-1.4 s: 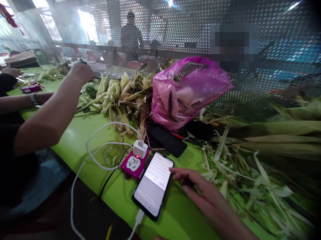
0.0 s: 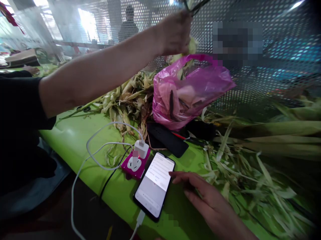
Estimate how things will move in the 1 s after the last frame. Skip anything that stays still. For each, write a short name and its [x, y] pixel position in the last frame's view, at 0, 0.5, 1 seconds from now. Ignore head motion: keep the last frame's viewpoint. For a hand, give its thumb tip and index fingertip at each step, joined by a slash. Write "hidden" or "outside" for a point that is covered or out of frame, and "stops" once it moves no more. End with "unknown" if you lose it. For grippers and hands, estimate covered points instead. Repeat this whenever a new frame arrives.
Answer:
left hand: [175, 164]/[173, 185] [180, 147]/[165, 154] [181, 90]/[179, 105]

